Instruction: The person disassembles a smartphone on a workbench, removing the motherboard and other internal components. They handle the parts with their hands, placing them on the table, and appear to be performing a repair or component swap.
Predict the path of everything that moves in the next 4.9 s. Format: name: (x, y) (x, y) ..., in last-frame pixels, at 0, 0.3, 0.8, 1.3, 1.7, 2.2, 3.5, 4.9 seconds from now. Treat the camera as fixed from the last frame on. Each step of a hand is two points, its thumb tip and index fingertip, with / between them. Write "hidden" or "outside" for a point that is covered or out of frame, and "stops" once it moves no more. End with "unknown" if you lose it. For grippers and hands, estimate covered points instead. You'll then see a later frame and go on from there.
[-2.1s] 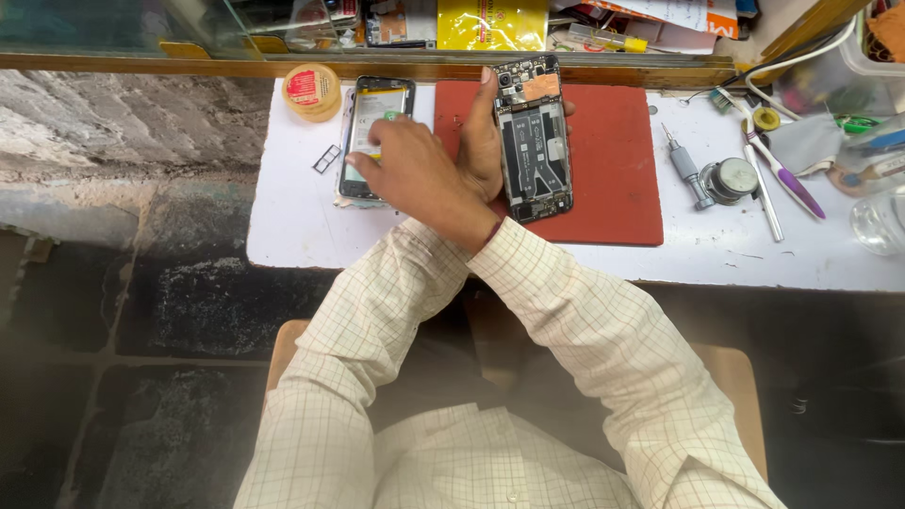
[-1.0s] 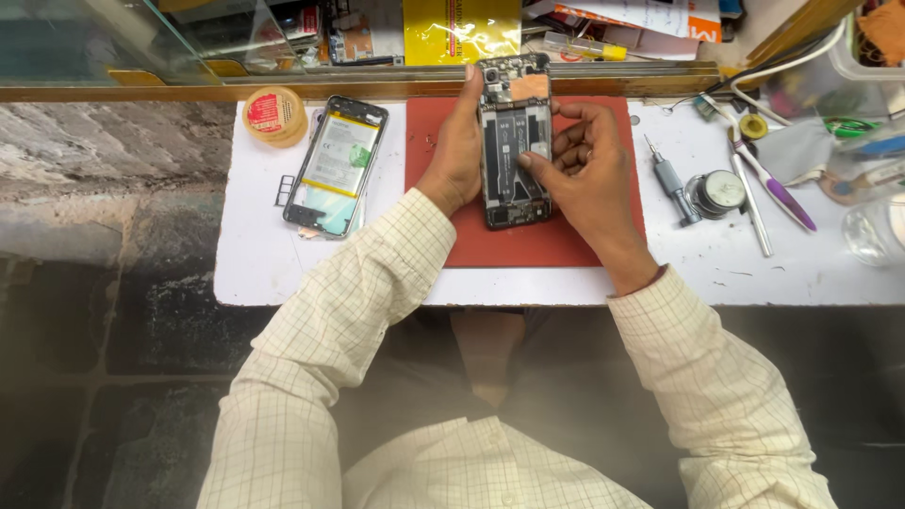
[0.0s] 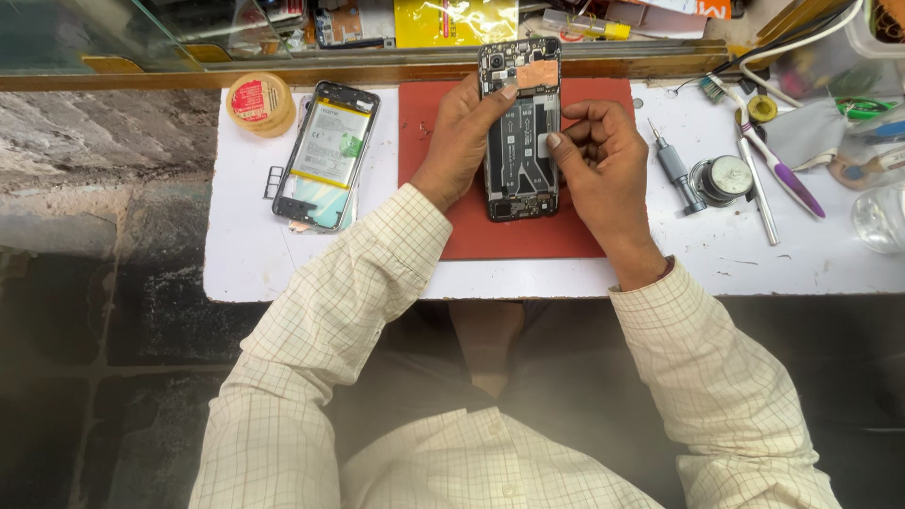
opened smartphone chassis: (520, 130) (507, 104) (508, 95) (507, 104) (509, 110) (510, 115) (515, 128) (519, 128)
motherboard with copper foil: (519, 68) (487, 42) (479, 37) (489, 43) (496, 47) (507, 51) (521, 64) (528, 65)
camera module with round lens: (495, 61) (462, 45) (454, 49) (462, 50) (470, 51) (481, 49) (500, 56) hidden
left hand: (508, 88)/(517, 87) (482, 66)/(495, 56) (457, 66)/(478, 61) (439, 58)/(476, 65) (449, 56)/(485, 72) (458, 57)/(494, 74) (474, 63)/(514, 83) (525, 104)/(522, 71)
right hand: (551, 138)/(563, 117) (567, 124)/(555, 114) (566, 138)/(564, 111) (558, 150)/(547, 129) (560, 146)/(546, 133) (548, 156)/(541, 145) (558, 58)/(564, 47) (556, 68)/(569, 38)

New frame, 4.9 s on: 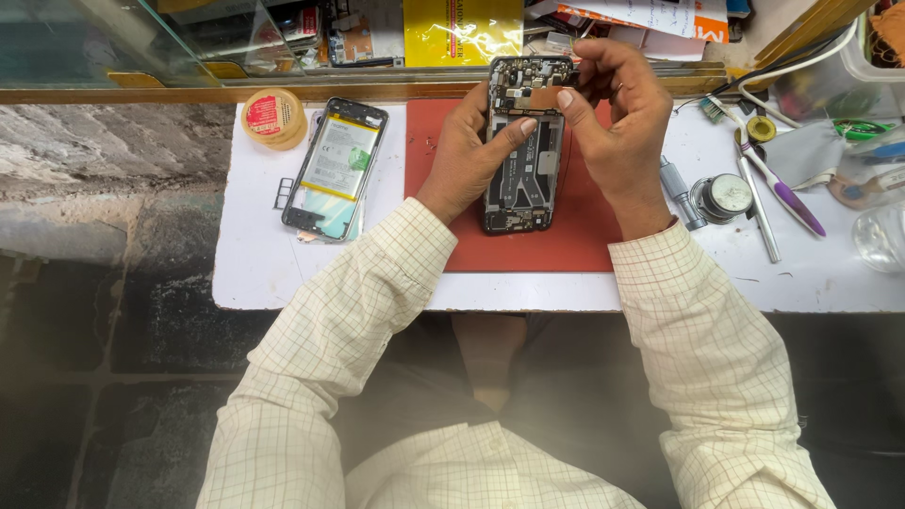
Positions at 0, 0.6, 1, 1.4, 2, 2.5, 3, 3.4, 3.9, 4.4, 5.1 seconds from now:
opened smartphone chassis: (525, 146) (524, 145) (523, 146) (518, 144) (509, 137) (506, 136) (511, 138) (509, 144) (511, 172) (518, 185) (518, 185)
motherboard with copper foil: (534, 86) (539, 87) (550, 86) (570, 86) (578, 92) (575, 93) (580, 73) (579, 74) (551, 99) (542, 105) (532, 106)
left hand: (531, 123)/(529, 91) (533, 124)/(528, 91) (530, 122)/(525, 95) (526, 119)/(523, 97) (491, 84)/(506, 85) (479, 82)/(501, 81) (515, 119)/(501, 72) (511, 126)/(499, 77) (505, 137)/(484, 94) (503, 154)/(495, 110) (508, 106)/(503, 100)
right hand: (563, 90)/(576, 61) (586, 73)/(576, 65) (592, 70)/(584, 61) (603, 63)/(594, 46) (607, 73)/(595, 59) (606, 74)/(590, 59) (594, 96)/(600, 43) (606, 89)/(596, 47) (570, 101)/(575, 56) (556, 112)/(564, 63) (545, 112)/(553, 65)

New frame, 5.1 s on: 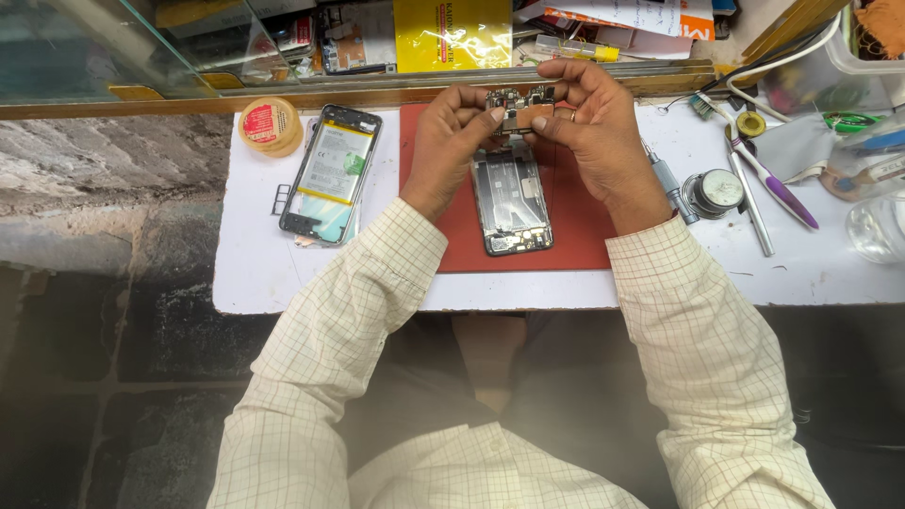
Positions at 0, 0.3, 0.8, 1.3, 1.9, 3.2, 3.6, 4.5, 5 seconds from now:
motherboard with copper foil: (522, 110) (522, 109) (518, 113) (517, 113) (519, 109) (508, 138) (509, 136) (513, 151) (517, 150)
camera module with round lens: (499, 100) (500, 99) (497, 103) (496, 103) (504, 93) (517, 127) (514, 115) (505, 105) (409, 120)
left hand: (497, 111)/(493, 104) (493, 109)/(496, 102) (492, 105)/(496, 104) (486, 109)/(496, 105) (505, 116)/(502, 93) (515, 137)/(521, 116) (516, 132)/(516, 116) (506, 162)/(506, 144) (509, 164)/(504, 145)
right hand: (534, 116)/(541, 69) (535, 118)/(540, 74) (531, 122)/(531, 85) (530, 121)/(532, 83) (534, 116)/(539, 84) (533, 128)/(534, 119) (526, 119)/(523, 106) (505, 107)/(506, 95) (421, 119)/(412, 116)

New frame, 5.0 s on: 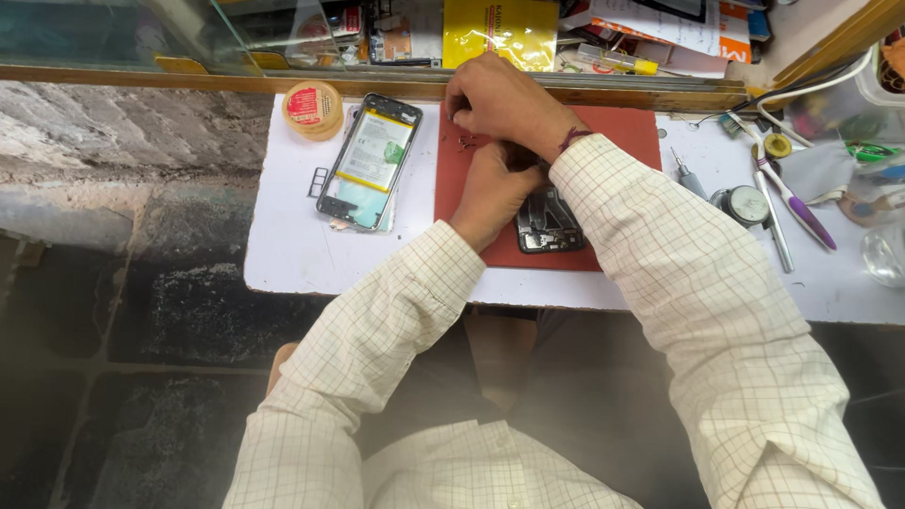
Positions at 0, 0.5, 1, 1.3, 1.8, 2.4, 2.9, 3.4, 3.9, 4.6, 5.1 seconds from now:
tiny black camera module: hidden hidden hidden hidden hidden hidden hidden hidden hidden (561, 151) (496, 106)
right hand: (465, 116)/(457, 111) (535, 52)/(525, 42) (601, 140)/(597, 126) (596, 143)/(595, 123) (594, 142)/(593, 127) (567, 162)/(572, 148) (565, 162)/(572, 150) (568, 166)/(572, 156) (566, 162)/(572, 150) (566, 156)/(570, 147) (502, 108)/(505, 104)

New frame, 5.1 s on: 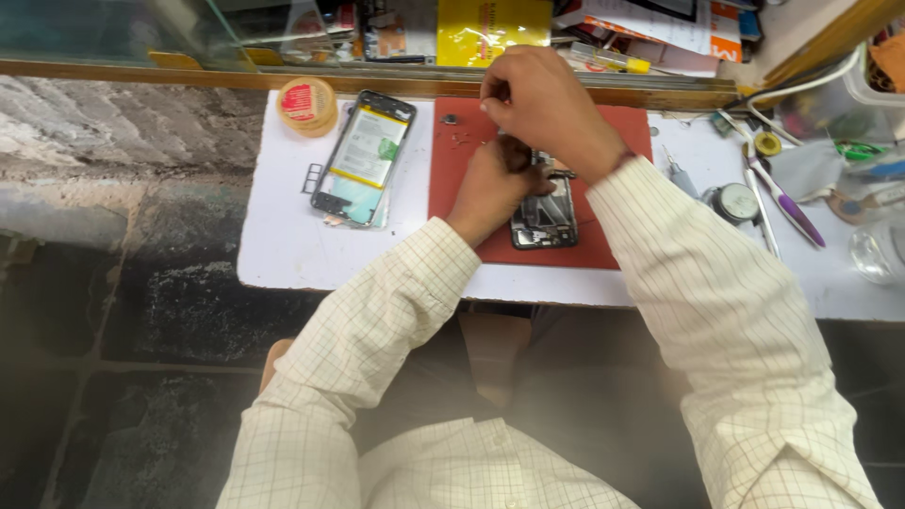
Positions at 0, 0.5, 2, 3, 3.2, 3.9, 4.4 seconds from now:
motherboard with copper foil: (547, 164) hidden (552, 145) (555, 144) (557, 144) (546, 150) (546, 166)
small square camera module: hidden hidden (542, 153) (539, 164) (539, 165) (556, 162) (471, 124)
left hand: (543, 174)/(542, 153) (545, 167)/(541, 150) (527, 154)/(542, 141) (539, 146)/(538, 163) stops
right hand: (491, 104)/(494, 99) (473, 113)/(476, 105) (555, 167)/(555, 152) (542, 171)/(552, 172) (543, 173)/(552, 171) (560, 158)/(563, 150) (484, 120)/(485, 117)

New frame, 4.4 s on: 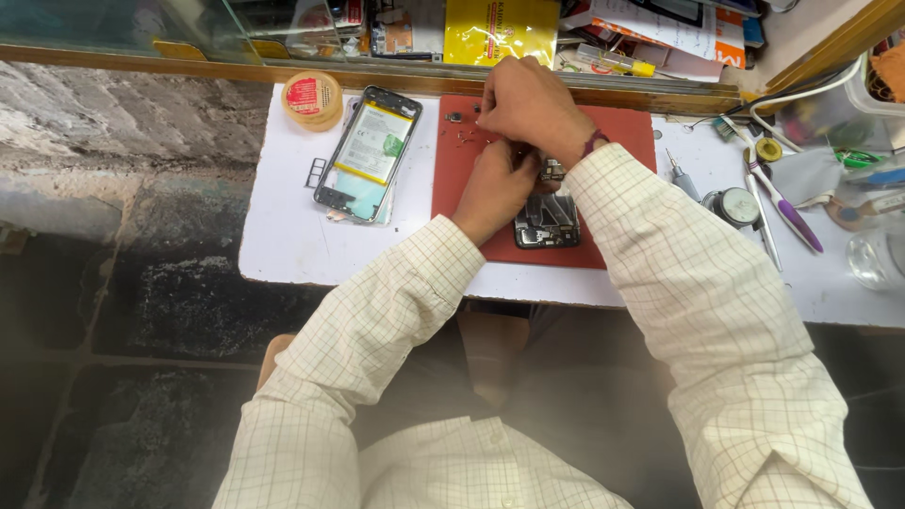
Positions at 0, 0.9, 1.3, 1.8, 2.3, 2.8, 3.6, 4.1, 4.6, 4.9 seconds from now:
motherboard with copper foil: (552, 167) (564, 147) (566, 145) (568, 146) (552, 151) (552, 151) (558, 160) stops
left hand: (540, 149)/(545, 143) (536, 141)/(543, 149) (530, 138)/(541, 145) (531, 137)/(542, 144) (540, 143)/(542, 135) (542, 144)/(542, 137) (558, 160)/(548, 153) stops
right hand: (491, 120)/(492, 116) (585, 69)/(586, 65) (619, 149)/(612, 137) (600, 160)/(595, 144) (596, 162)/(591, 152) (600, 161)/(596, 161) stops

